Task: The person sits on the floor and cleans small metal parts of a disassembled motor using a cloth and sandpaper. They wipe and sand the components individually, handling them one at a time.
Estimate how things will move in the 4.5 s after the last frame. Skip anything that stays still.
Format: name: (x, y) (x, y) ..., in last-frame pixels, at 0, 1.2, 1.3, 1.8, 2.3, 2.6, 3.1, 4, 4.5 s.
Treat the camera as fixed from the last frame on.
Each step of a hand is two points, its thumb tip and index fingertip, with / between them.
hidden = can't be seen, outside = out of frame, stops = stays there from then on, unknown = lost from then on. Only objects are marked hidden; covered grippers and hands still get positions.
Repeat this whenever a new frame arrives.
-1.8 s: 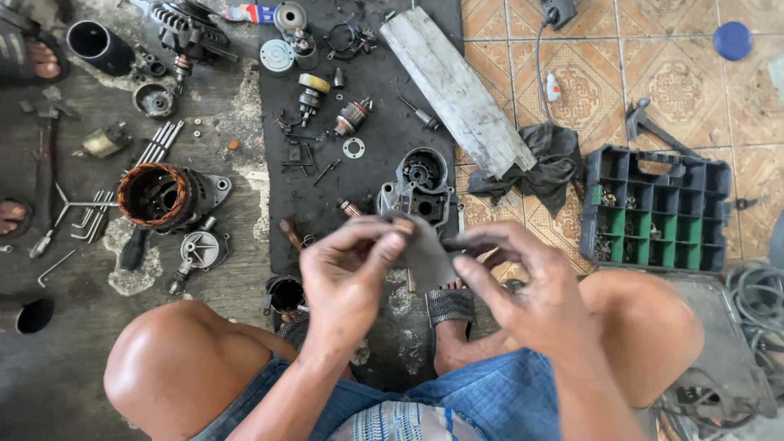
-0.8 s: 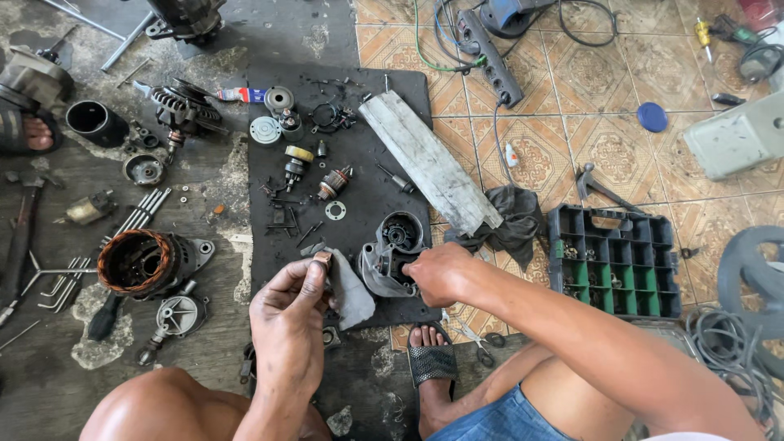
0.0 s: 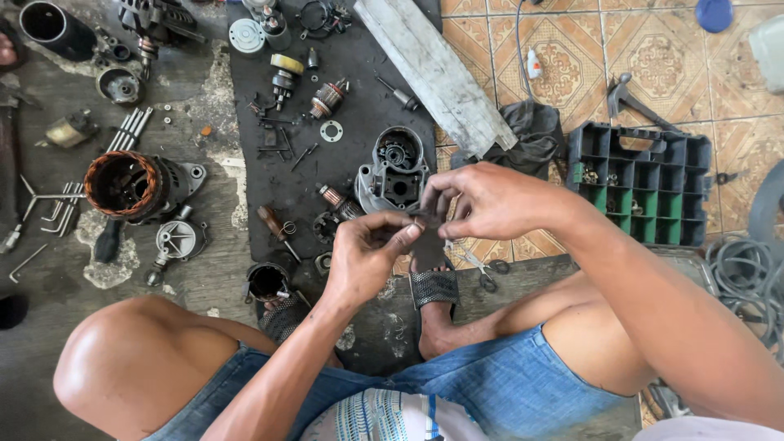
dark gray sandpaper sheet: (428, 247) (494, 189) (495, 189) (510, 187) (533, 173) (532, 177) (574, 145) (687, 62) (680, 60)
small copper contact bolt: (419, 223) (399, 238) (399, 238) hidden hidden hidden (415, 226) stops
left hand: (420, 228)/(420, 224) (396, 244)/(400, 232) (403, 242)/(400, 233) (421, 226)/(417, 226) (422, 229)/(416, 228) (405, 236)/(403, 235) (397, 245)/(393, 243) (511, 168)/(497, 165) (564, 115)/(548, 114)
right hand: (440, 234)/(422, 216) (502, 182)/(487, 170) (502, 182)/(491, 169) (512, 177)/(501, 167) (542, 162)/(525, 149) (538, 165)/(522, 152) (585, 133)/(572, 120) (730, 45)/(745, 28) (716, 37)/(730, 27)

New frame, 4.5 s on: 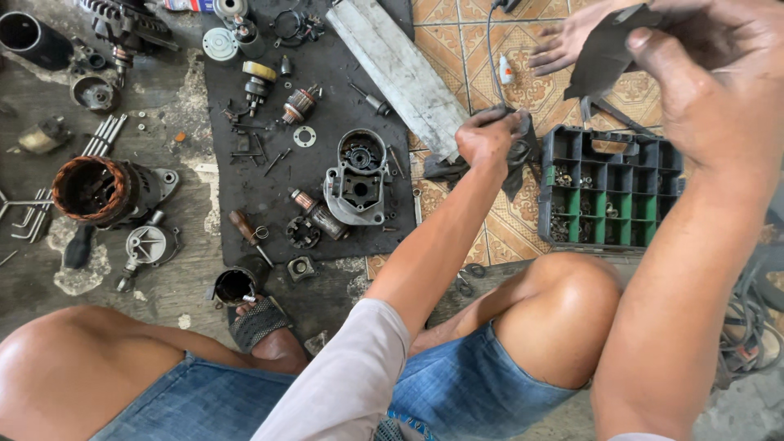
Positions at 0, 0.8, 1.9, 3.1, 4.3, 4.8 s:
dark gray sandpaper sheet: (606, 54) (454, 133) (327, 172) (264, 129) (377, 155) (421, 101)
left hand: (523, 115)/(507, 115) (399, 133)/(402, 146) (316, 172)/(315, 172) (251, 127)/(249, 128) (325, 190)/(325, 174) (298, 248)/(301, 192)
right hand: (636, 31)/(647, 21) (461, 123)/(450, 109) (389, 159)/(389, 165) (469, 125)/(473, 128) (402, 134)/(392, 128) (412, 77)/(404, 42)

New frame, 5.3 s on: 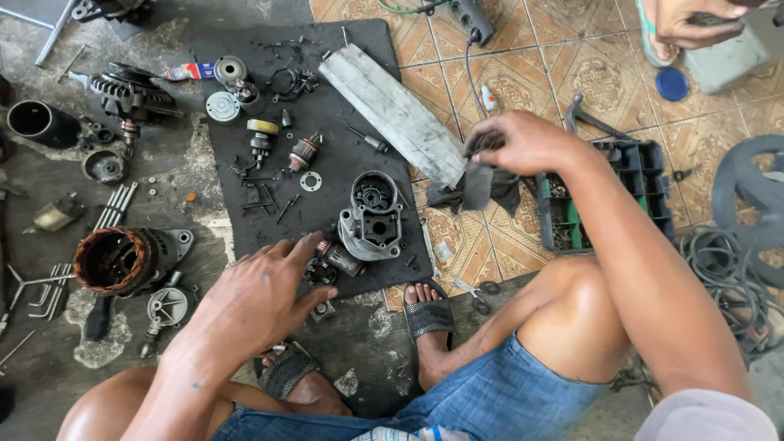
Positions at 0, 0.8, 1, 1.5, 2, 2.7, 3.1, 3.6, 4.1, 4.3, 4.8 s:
dark gray sandpaper sheet: (478, 181) (382, 250) (383, 250) (382, 252) (383, 253) (383, 250) (384, 249) (383, 250) (384, 251) (384, 251) (389, 247)
left hand: (333, 293)/(318, 242) (368, 272)/(357, 264) (370, 275)/(358, 264) (368, 273)/(353, 264) (368, 275)/(355, 266) (362, 272)/(356, 268) (363, 273)/(354, 270) (364, 274)/(354, 270) (364, 275)/(355, 272) (364, 275)/(355, 272) (362, 294)/(349, 277)
right hand: (476, 162)/(464, 156) (381, 227)/(376, 215) (382, 228)/(375, 216) (381, 228)/(372, 216) (381, 228)/(372, 216) (379, 227)/(374, 219) (378, 225)/(372, 217) (378, 226)/(372, 218) (377, 226)/(373, 220) (376, 228)/(372, 219) (383, 224)/(378, 214)

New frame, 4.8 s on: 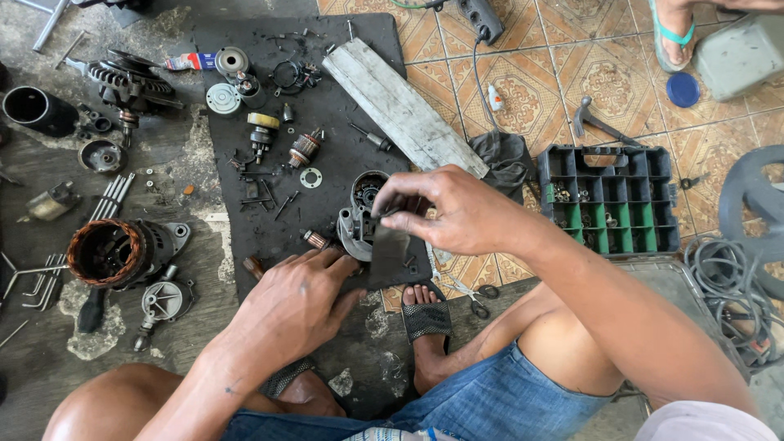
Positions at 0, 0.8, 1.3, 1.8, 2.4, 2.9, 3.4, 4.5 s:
dark gray sandpaper sheet: (390, 249) (555, 89) (502, 127) stops
folded gray sandpaper piece: hidden hidden hidden hidden (507, 115) (507, 115) (420, 205) (545, 117)
left hand: (360, 297)/(347, 279) (345, 317)/(339, 267) (344, 316)/(339, 265) (342, 312)/(336, 259) (343, 313)/(337, 260) (339, 312)/(333, 258) (325, 304)/(318, 261) (330, 310)/(321, 261)
right hand: (384, 227)/(379, 217) (570, 72)/(574, 67) (560, 135)/(558, 126) (549, 137)/(557, 137) (601, 93)/(619, 79) (504, 138)/(500, 128) (416, 210)/(420, 207) (547, 109)/(541, 100)

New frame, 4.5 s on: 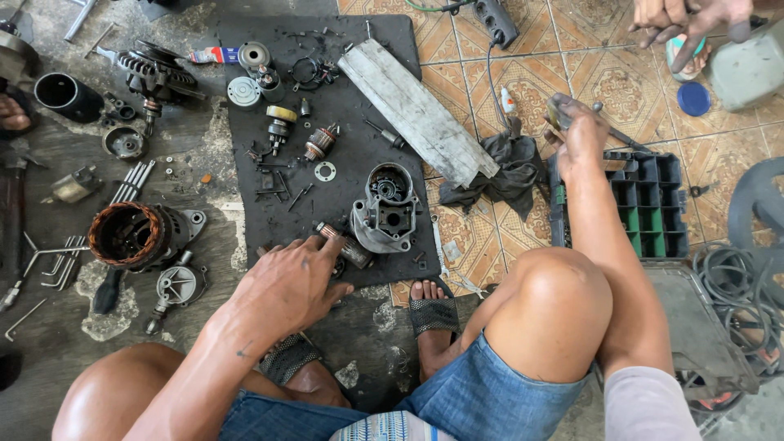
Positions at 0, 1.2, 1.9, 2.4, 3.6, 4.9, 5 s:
small copper contact bolt: hidden hidden hidden hidden (674, 53) (345, 210) (349, 209)
folded gray sandpaper piece: (557, 115) (558, 128) (559, 130) (559, 130) (659, 74) (397, 189) (403, 191)
left hand: (346, 289)/(338, 244) (345, 285)/(336, 242) (345, 282)/(335, 241) (345, 283)/(334, 242) (343, 283)/(335, 229) (338, 211)/(339, 203) (342, 209)/(345, 190)
right hand: (560, 107)/(554, 98) (557, 121)/(559, 115) (562, 121)/(562, 117) (561, 122)/(560, 116) (684, 40)/(674, 55) (374, 214)/(361, 177) (380, 218)/(385, 164)

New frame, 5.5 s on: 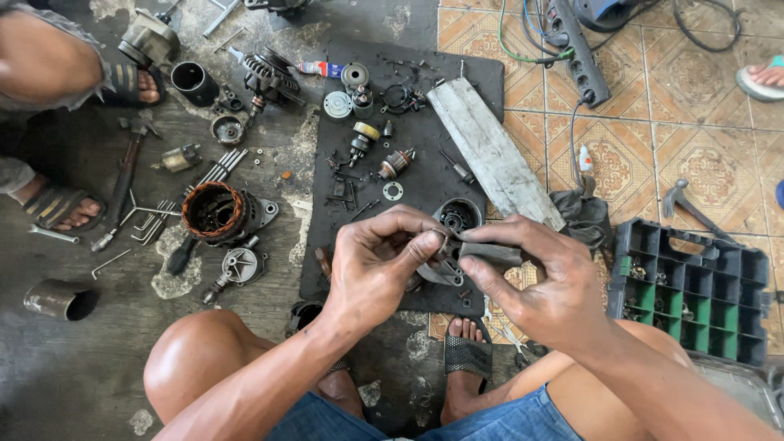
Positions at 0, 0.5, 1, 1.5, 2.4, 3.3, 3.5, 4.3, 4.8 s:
small copper contact bolt: (446, 244) (441, 228) (444, 223) (447, 222) (446, 219) (447, 220) (444, 219) (475, 239) (466, 232)
folded gray sandpaper piece: (490, 255) (468, 266) (470, 269) (473, 272) (469, 273) (473, 271) (473, 271) (511, 236) (532, 212)
left hand: (438, 236)/(442, 238) (434, 229)/(435, 219) (440, 226)/(437, 223) (446, 224)/(442, 226) (444, 224)/(442, 223) (447, 227)/(446, 226) (444, 223)/(439, 221) (473, 251)/(462, 252) (462, 245)/(464, 217)
right hand: (462, 262)/(466, 240) (457, 274)/(457, 230) (456, 283)/(456, 224) (460, 285)/(461, 216) (458, 289)/(456, 217) (461, 289)/(458, 216) (460, 287)/(457, 217) (486, 249)/(494, 227) (531, 212)/(549, 210)

